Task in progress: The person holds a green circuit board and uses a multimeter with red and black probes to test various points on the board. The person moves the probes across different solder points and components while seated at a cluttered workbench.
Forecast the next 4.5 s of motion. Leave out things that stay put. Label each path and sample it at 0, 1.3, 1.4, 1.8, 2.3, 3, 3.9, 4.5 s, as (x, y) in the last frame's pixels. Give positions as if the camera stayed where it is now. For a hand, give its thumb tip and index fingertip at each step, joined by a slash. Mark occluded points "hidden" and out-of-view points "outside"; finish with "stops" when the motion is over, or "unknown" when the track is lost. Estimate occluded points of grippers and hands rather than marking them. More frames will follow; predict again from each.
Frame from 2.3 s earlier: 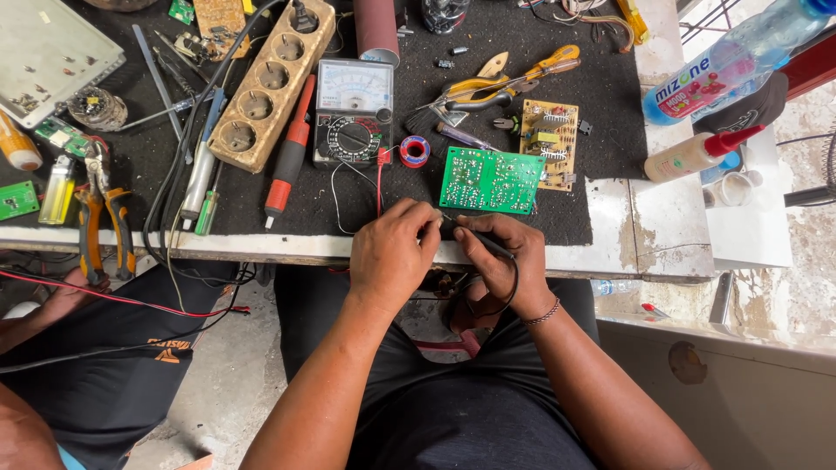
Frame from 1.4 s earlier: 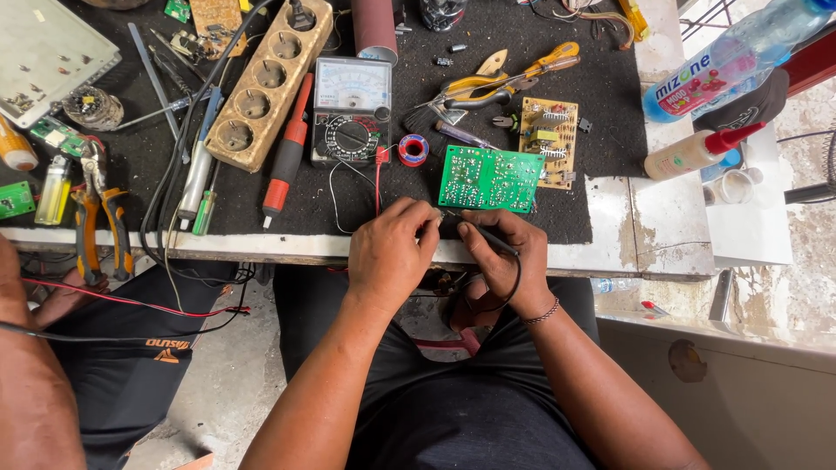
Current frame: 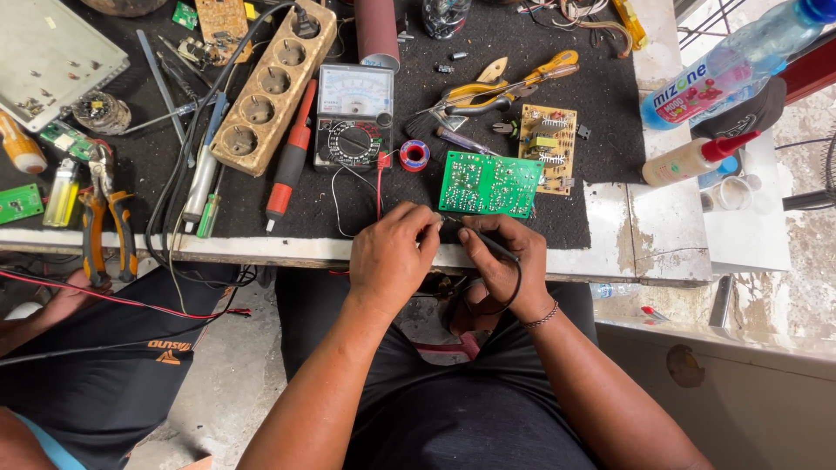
red multimeter probe: (421, 235) (420, 228) (420, 228) (400, 229) (391, 236) (372, 225) (376, 226) (380, 228)
black multimeter probe: (491, 244) (478, 240) (476, 239) (468, 247) (512, 158) (440, 111) (523, 169) (535, 183)
small black capacitor: (448, 232) (444, 233) (443, 233) hidden hidden hidden (413, 105) (413, 105)
left hand: (436, 228)/(432, 232) (436, 227)/(435, 216) (436, 227)/(436, 216) (420, 217)/(414, 212) (412, 224)/(410, 212) (389, 217)/(388, 207) (394, 217)/(394, 206) (399, 217)/(401, 204)
right hand: (464, 231)/(467, 222) (453, 232)/(450, 212) (451, 231)/(447, 213) (442, 232)/(435, 221) (471, 151)/(475, 137) (424, 121)/(417, 110) (497, 176)/(500, 154) (505, 183)/(510, 165)

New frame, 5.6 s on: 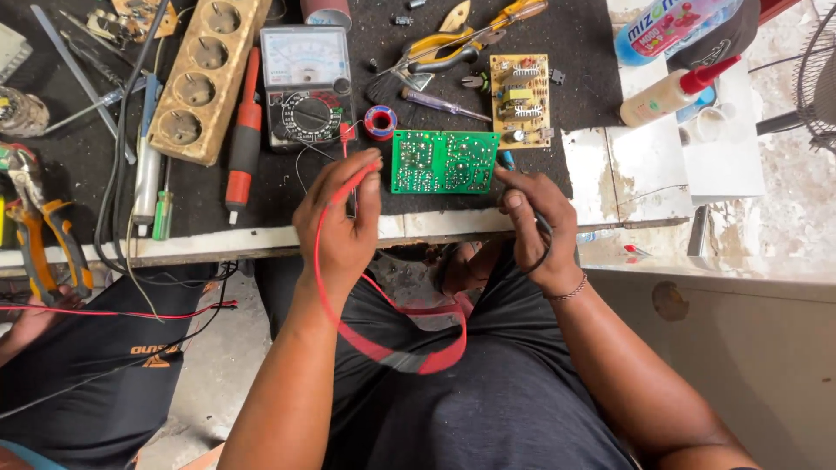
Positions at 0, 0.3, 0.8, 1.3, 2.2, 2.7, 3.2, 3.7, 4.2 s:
red multimeter probe: (351, 184) (372, 203) (390, 196) stops
black multimeter probe: (534, 217) (522, 195) (511, 186) (510, 191) (507, 189) (525, 209) (485, 201) (474, 195) (477, 194)
left hand: (374, 174)/(377, 149) (390, 177)/(401, 154) (409, 182)/(410, 162) stops
right hand: (517, 195)/(501, 172) (502, 176)/(504, 145) (476, 182)/(496, 149) (479, 185)/(496, 156) (480, 183)/(495, 154) (511, 194)/(505, 161) (455, 195)/(453, 172) (448, 187)/(445, 169) (449, 186)/(445, 167)

